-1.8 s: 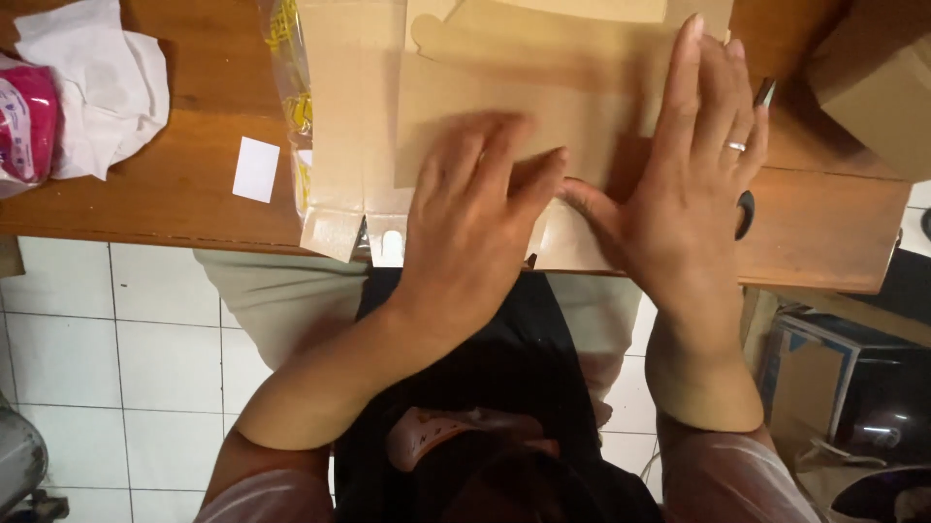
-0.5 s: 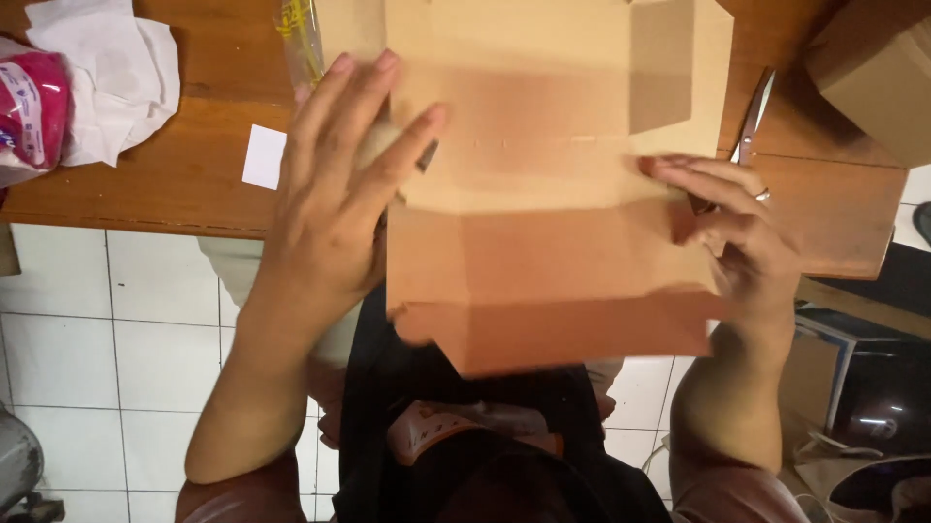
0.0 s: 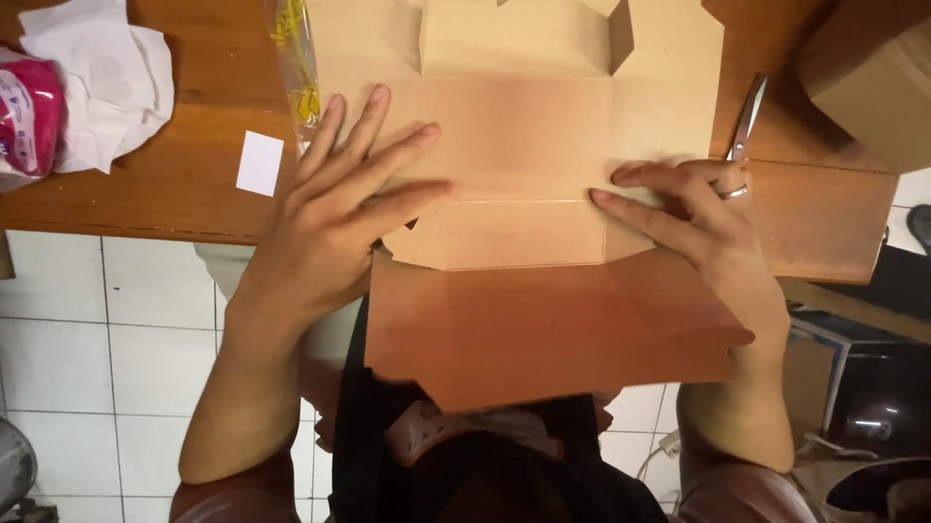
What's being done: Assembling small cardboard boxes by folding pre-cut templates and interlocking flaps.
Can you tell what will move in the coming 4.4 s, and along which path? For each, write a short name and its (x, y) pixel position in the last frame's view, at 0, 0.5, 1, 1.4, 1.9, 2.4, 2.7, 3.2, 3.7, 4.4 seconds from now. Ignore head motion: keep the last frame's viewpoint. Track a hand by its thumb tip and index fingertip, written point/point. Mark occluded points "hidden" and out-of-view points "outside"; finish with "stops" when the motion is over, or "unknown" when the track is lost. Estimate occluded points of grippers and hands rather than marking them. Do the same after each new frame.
brown cardboard box template: (524, 196) (548, 129) (553, 100) (545, 108) (551, 106) (559, 88) (557, 99) (567, 69) (526, 194) (547, 214)
left hand: (337, 192)/(451, 183) (454, 223)/(417, 216) (475, 168)/(472, 121) (497, 225)/(515, 177) (502, 198)/(507, 179) (574, 203)/(519, 191) (502, 191)/(477, 145) (459, 176)/(375, 37) (417, 141)/(391, 96) (466, 61)/outside
right hand: (623, 257)/(596, 194) (630, 225)/(653, 216) (597, 160)/(768, 74) (538, 221)/(553, 162) (608, 231)/(673, 159) (610, 230)/(650, 167) (636, 215)/(653, 165) (697, 117)/(749, 57) (769, 121)/(798, 66) (648, 68)/(665, 13)

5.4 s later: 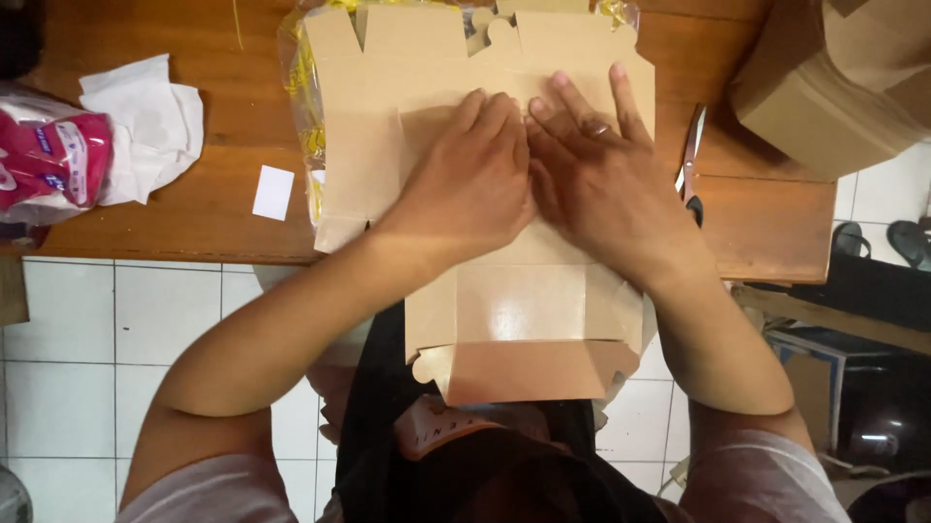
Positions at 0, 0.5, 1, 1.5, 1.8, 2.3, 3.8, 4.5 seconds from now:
brown cardboard box template: (521, 261) (519, 239) (519, 227) (551, 88) (529, 101) (504, 35) (506, 33) (497, 36)
left hand: (532, 179)/(515, 140) (459, 164)/(455, 117) (442, 161)/(430, 75) outside (642, 0)/(577, 35) outside (615, 12)/(616, 1) (626, 18)/(623, 14)
right hand: (535, 160)/(522, 134) (595, 173)/(605, 113) (611, 131)/(647, 54) outside (615, 31)/outside outside outside (637, 10)/(654, 10)

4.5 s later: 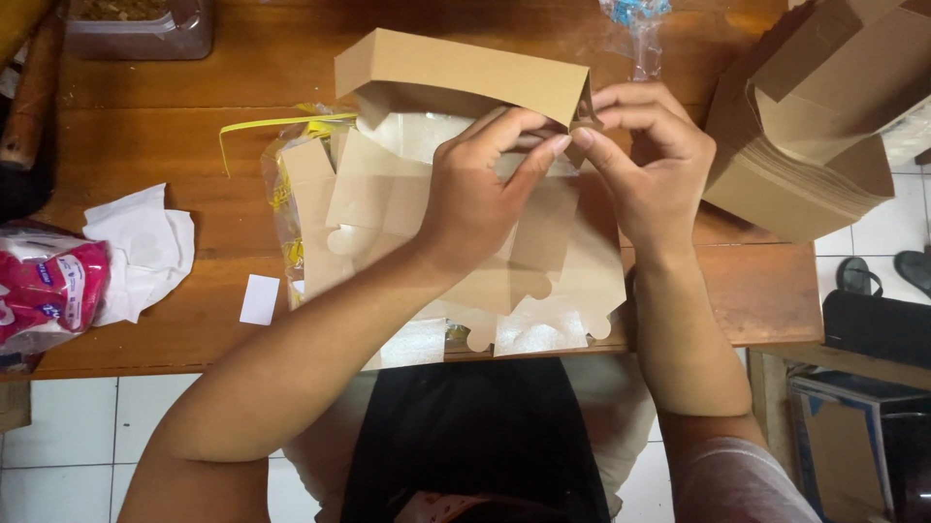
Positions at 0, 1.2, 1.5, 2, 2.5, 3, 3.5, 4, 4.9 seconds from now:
brown cardboard box template: (451, 160) (487, 140) (578, 150) (561, 153) (599, 150) (605, 153) (605, 158) (626, 141) (622, 139)
left hand: (562, 142)/(559, 137) (568, 180)/(585, 112) (543, 146)/(575, 107) (481, 89)/(482, 64) (526, 145)/(546, 107) (573, 154)/(577, 122) (578, 167)/(584, 145) (579, 162)/(578, 145) (596, 162)/(572, 139)
right hand: (577, 126)/(591, 126) (607, 118)/(624, 134) (706, 94)/(690, 100) (674, 75)/(709, 32) (689, 213)/(631, 145) (607, 131)/(644, 131) (585, 173)/(611, 153) (589, 156)/(616, 147) (598, 142)/(604, 143)

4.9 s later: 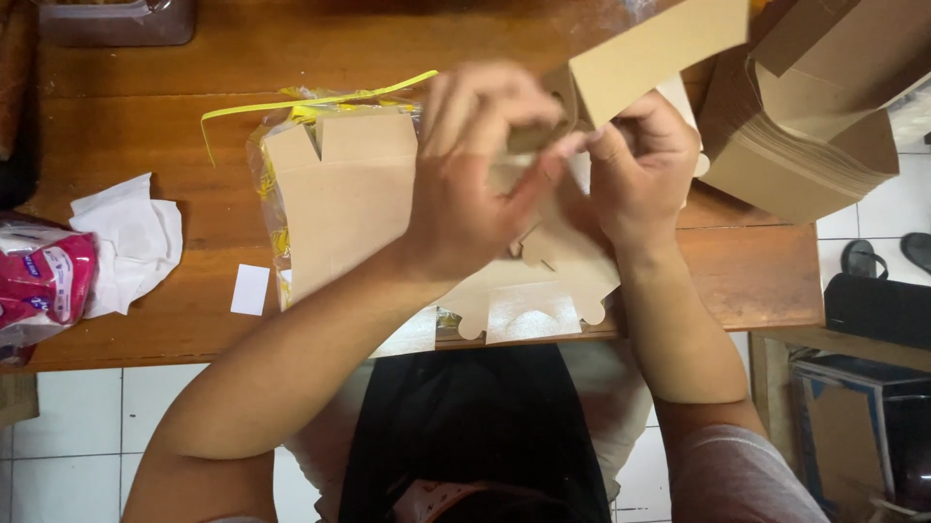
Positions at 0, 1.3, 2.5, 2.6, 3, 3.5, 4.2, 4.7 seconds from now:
brown cardboard box template: (611, 116) (520, 139) (503, 125) (501, 125) (502, 116) (513, 124) (486, 139) (487, 134)
left hand: (582, 140)/(558, 117) (404, 54)/(416, 40) (591, 238)/(598, 176) (609, 229)/(587, 180) (556, 182)/(529, 203) (549, 153)/(528, 146) (540, 134)/(536, 160) (508, 120)/(509, 84)
right hand: (588, 121)/(595, 122) (679, 123)/(660, 120) (591, 120)/(582, 97) (589, 119)/(579, 102) (604, 122)/(606, 122) (590, 99)/(614, 101) (540, 162)/(538, 106) (538, 144)/(523, 134)

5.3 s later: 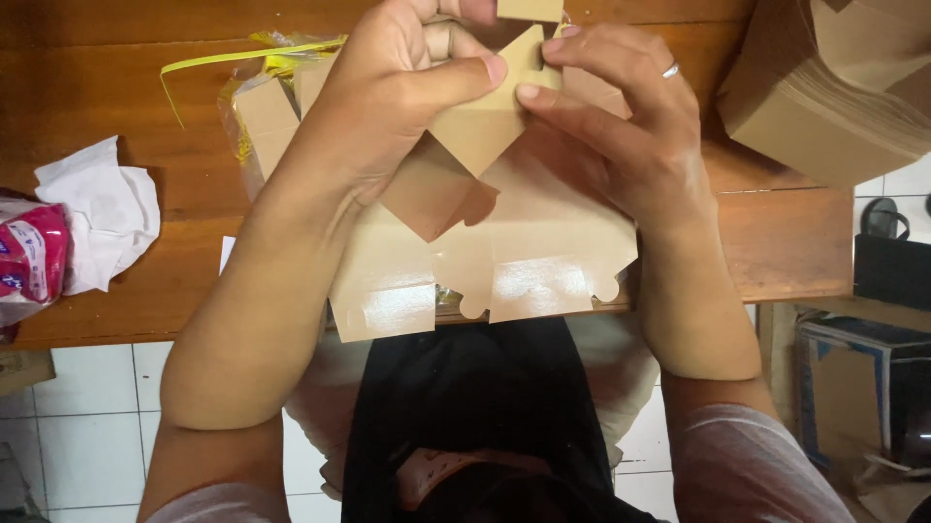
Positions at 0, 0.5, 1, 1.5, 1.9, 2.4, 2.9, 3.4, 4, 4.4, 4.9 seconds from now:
brown cardboard box template: (487, 94) (485, 98) (488, 102) (503, 90) (456, 73) (491, 76) (484, 68) (482, 62) (454, 62) (446, 66) (541, 106)
left hand: (501, 64)/(492, 26) (532, 81)/(532, 82) (522, 53)/(535, 65) (531, 45)/(541, 13) (555, 108)/(573, 114) (584, 110)/(562, 122) (578, 92)/(569, 110) (573, 82)/(566, 90) (556, 59)/(533, 80) (557, 60)/(560, 69) (560, 130)/(570, 101)
right hand: (520, 108)/(522, 92) (538, 110)/(554, 92) (561, 98)/(562, 79) (592, 145)/(563, 89) (587, 251)/(581, 161) (637, 134)/(654, 100) (609, 79)/(662, 79) (595, 72)/(635, 51) (599, 58)/(622, 33) (589, 75)/(615, 31) (733, 22)/(706, 31)

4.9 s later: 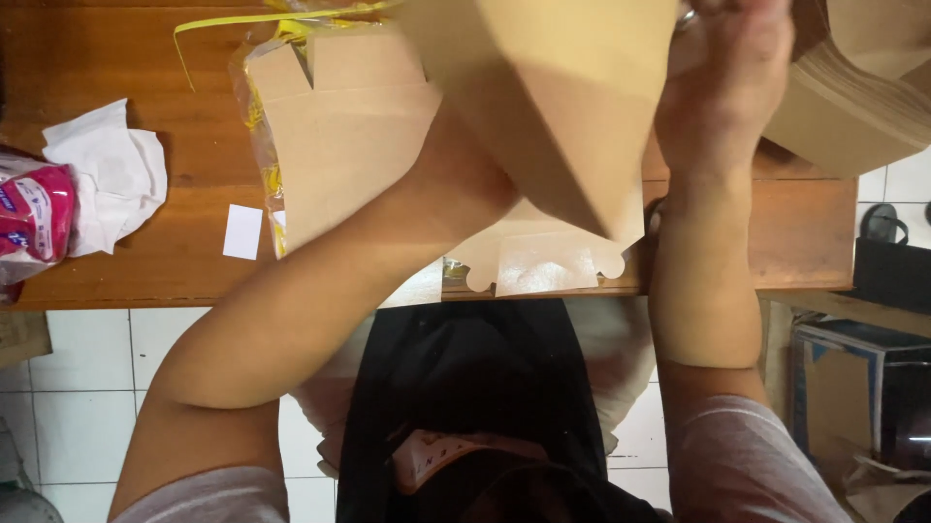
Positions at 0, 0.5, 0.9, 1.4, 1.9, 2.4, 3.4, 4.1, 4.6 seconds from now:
brown cardboard box template: (553, 80) (596, 102) (612, 149) (567, 115) (578, 113) (567, 115) (517, 35) (522, 28) (527, 29)
left hand: (572, 103)/(583, 74) (610, 132)/(629, 122) (582, 50)/(587, 168) (616, 71)/(633, 45) (620, 69)/(624, 44) (626, 92)/(621, 50) (606, 87)/(608, 83) (551, 96)/(550, 106) (583, 81)/(573, 83)
right hand: outside/(721, 8) (733, 91)/(694, 9) (684, 134)/(677, 57) (705, 90)/(697, 73) (652, 50)/(705, 49) (659, 29)/(722, 22) (675, 83)/(680, 55) (704, 7)/(677, 13) (629, 65)/(657, 19)

